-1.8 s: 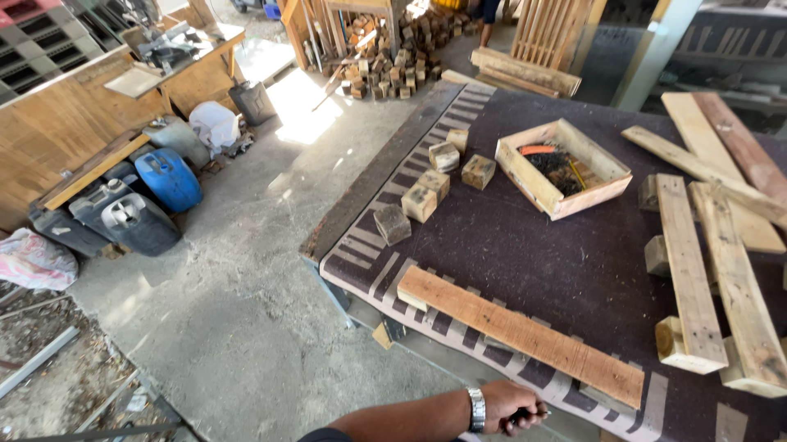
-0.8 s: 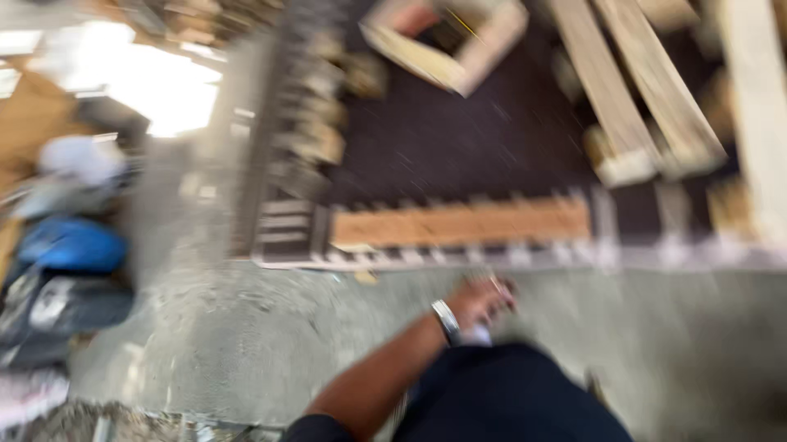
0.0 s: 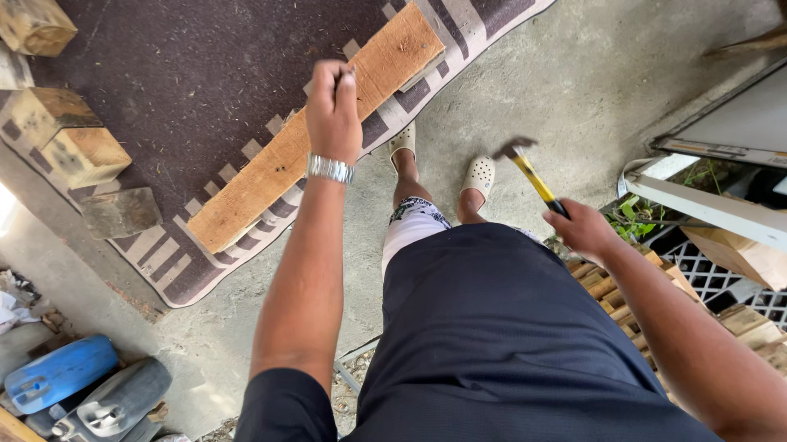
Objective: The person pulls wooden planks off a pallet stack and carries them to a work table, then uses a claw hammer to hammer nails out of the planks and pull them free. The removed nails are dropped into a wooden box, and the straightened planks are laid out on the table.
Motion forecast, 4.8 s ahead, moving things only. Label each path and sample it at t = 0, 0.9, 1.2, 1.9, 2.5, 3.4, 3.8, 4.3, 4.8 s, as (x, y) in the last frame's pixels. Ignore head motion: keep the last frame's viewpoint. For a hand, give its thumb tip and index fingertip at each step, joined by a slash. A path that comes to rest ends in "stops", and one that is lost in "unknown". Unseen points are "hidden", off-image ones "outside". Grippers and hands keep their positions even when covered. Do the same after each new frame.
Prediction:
orange-brown plank with blocks: (314, 133) (315, 132) (314, 134) (316, 135) (305, 141) (310, 136) (305, 134) (304, 143) (300, 144)
yellow-handled claw hammer: (539, 185) (505, 100) (509, 96) (515, 106) (483, 81) (475, 73) (481, 53) (468, 37) outside
handful of dark nails: (342, 76) (368, 43) (358, 34) (386, 56) hidden hidden hidden hidden hidden
left hand: (348, 73)/(353, 77) (371, 33)/(369, 28) (356, 20)/(358, 21) (396, 51)/(395, 47) (391, 48)/(388, 43) (400, 50)/(396, 46) (373, 49)/(371, 28) (339, 46)/(334, 54) (337, 46)/(335, 56)
right hand: (541, 211)/(546, 218) (506, 137)/(510, 147) (511, 137)/(518, 150) (520, 151)/(528, 162) (496, 132)/(509, 126) (488, 117)/(501, 109) (491, 107)/(503, 103) (489, 95)/(505, 89) (514, 79)/(527, 72)

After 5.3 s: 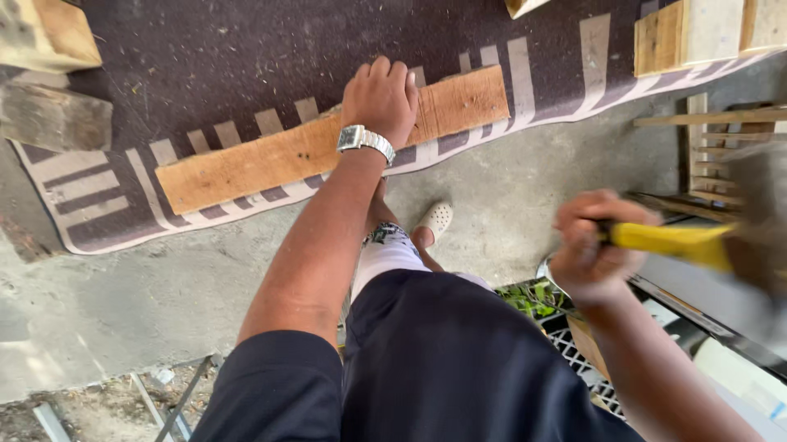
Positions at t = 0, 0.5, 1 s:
orange-brown plank with blocks: (332, 144) (333, 143) (365, 145)
yellow-handled claw hammer: (676, 241) (504, 149) hidden
left hand: (411, 77)/(402, 84) (414, 78)/(405, 82) (367, 131)/(341, 83)
right hand: (547, 194)/(558, 184) (514, 196)/(529, 194) (466, 140)/(470, 130)

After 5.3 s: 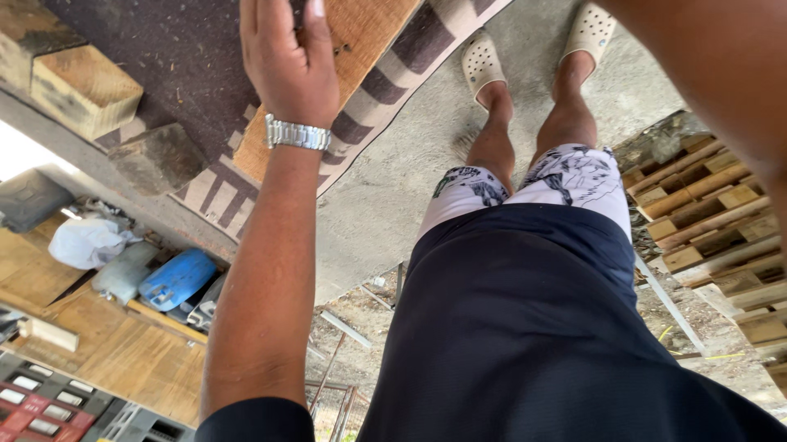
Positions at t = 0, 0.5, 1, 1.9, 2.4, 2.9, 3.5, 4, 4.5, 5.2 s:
orange-brown plank with blocks: (359, 31) (353, 48) (354, 45) (356, 4) (338, 23) (338, 23) (338, 23) (360, 12) (346, 29) (336, 33)
yellow-handled claw hammer: hidden hidden hidden hidden hidden hidden (682, 16) (584, 57) (527, 51) (486, 77)
handful of dark nails: hidden hidden hidden hidden (214, 38) (372, 137) (360, 92) (371, 5) hidden hidden

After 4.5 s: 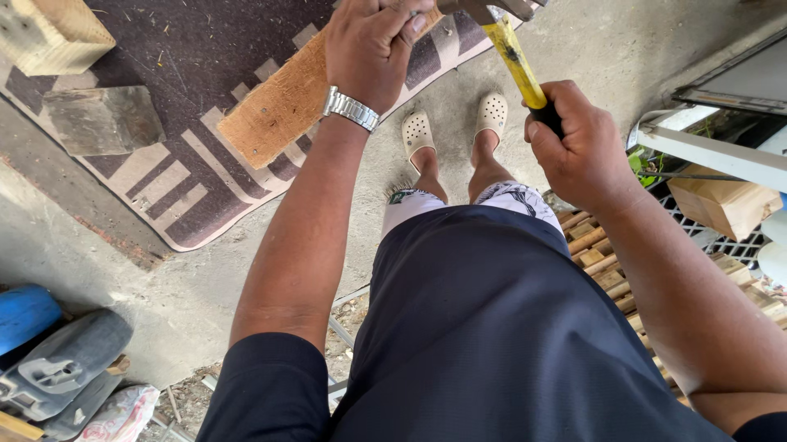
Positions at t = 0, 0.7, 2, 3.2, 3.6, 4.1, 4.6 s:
orange-brown plank with blocks: (387, 27) (378, 29) (396, 20) outside outside (420, 0) (412, 5)
yellow-handled claw hammer: (519, 68) (507, 66) (508, 49) (464, 58) (471, 67) (574, 73) (476, 51)
left hand: (416, 15)/(423, 6) (414, 16)/(418, 7) outside outside outside outside outside
right hand: (535, 124)/(536, 104) (514, 112)/(525, 88) (525, 100)/(532, 83) (508, 95)/(525, 83) (505, 116)/(516, 101) (520, 95)/(527, 95) (508, 99)/(520, 86)

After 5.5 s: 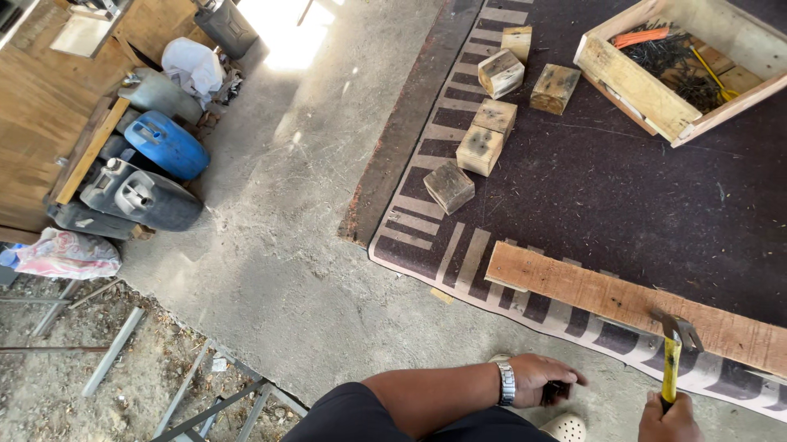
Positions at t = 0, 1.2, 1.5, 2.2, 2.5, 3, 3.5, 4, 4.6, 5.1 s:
orange-brown plank with blocks: (646, 309) (646, 309) (639, 320) (632, 321) (634, 323) (639, 325) (640, 327) stops
yellow-handled claw hammer: (670, 368) (668, 381) (668, 383) (684, 379) (690, 377) (674, 368) (664, 365) (701, 365) outside (662, 372)
handful of dark nails: (555, 392) (607, 317) (628, 300) (632, 313) (633, 314) (631, 314) hidden hidden hidden hidden
left hand: (579, 375)/(590, 385) (620, 313)/(625, 316) (643, 307)/(643, 304) (637, 315)/(639, 313) (638, 317)/(640, 314) (636, 316)/(635, 316) (603, 274)/(588, 275) stops
right hand: (650, 383)/(663, 394) (655, 408)/(666, 415) (654, 409)/(665, 419) (677, 408)/(684, 413) (683, 404)/(691, 405) (672, 401)/(685, 407) (668, 402)/(678, 409) (694, 402)/(708, 412) (770, 424)/(761, 427) (657, 398)/(668, 405)

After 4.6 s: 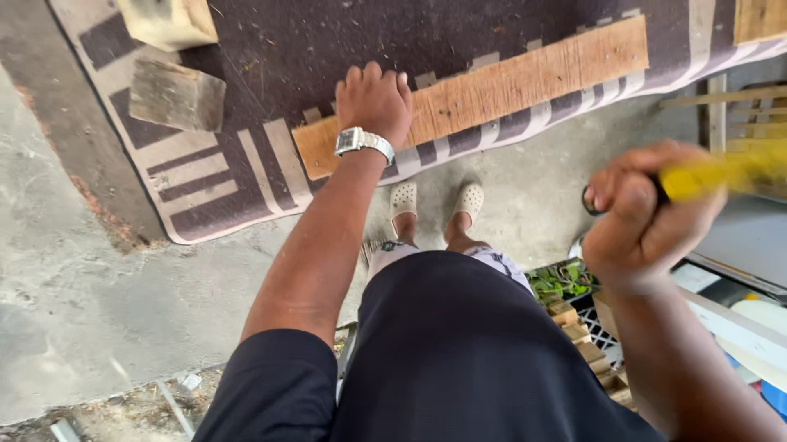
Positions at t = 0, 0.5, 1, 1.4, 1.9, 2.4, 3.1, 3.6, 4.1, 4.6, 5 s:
orange-brown plank with blocks: (473, 98) (472, 101) (477, 99) (496, 96) (515, 83) (517, 56) (417, 25) (427, 19) (403, 64) (389, 24) outside
yellow-handled claw hammer: (713, 174) (502, 150) (523, 140) (583, 234) outside outside hidden hidden hidden hidden hidden
left hand: (403, 82)/(394, 94) (403, 74)/(392, 87) (402, 80)/(391, 92) (441, 98)/(421, 73) (494, 122)/(480, 58) (502, 118)/(465, 68) (453, 49)/(377, 45) (463, 88)/(390, 104) (360, 147)/(328, 92) (321, 71)/outside (372, 26)/outside
right hand: (607, 174)/(599, 173) (509, 180)/(519, 178) (534, 180)/(546, 179) (590, 256)/(594, 255) outside outside outside outside (623, 14)/outside (501, 50)/outside (450, 48)/(467, 45)

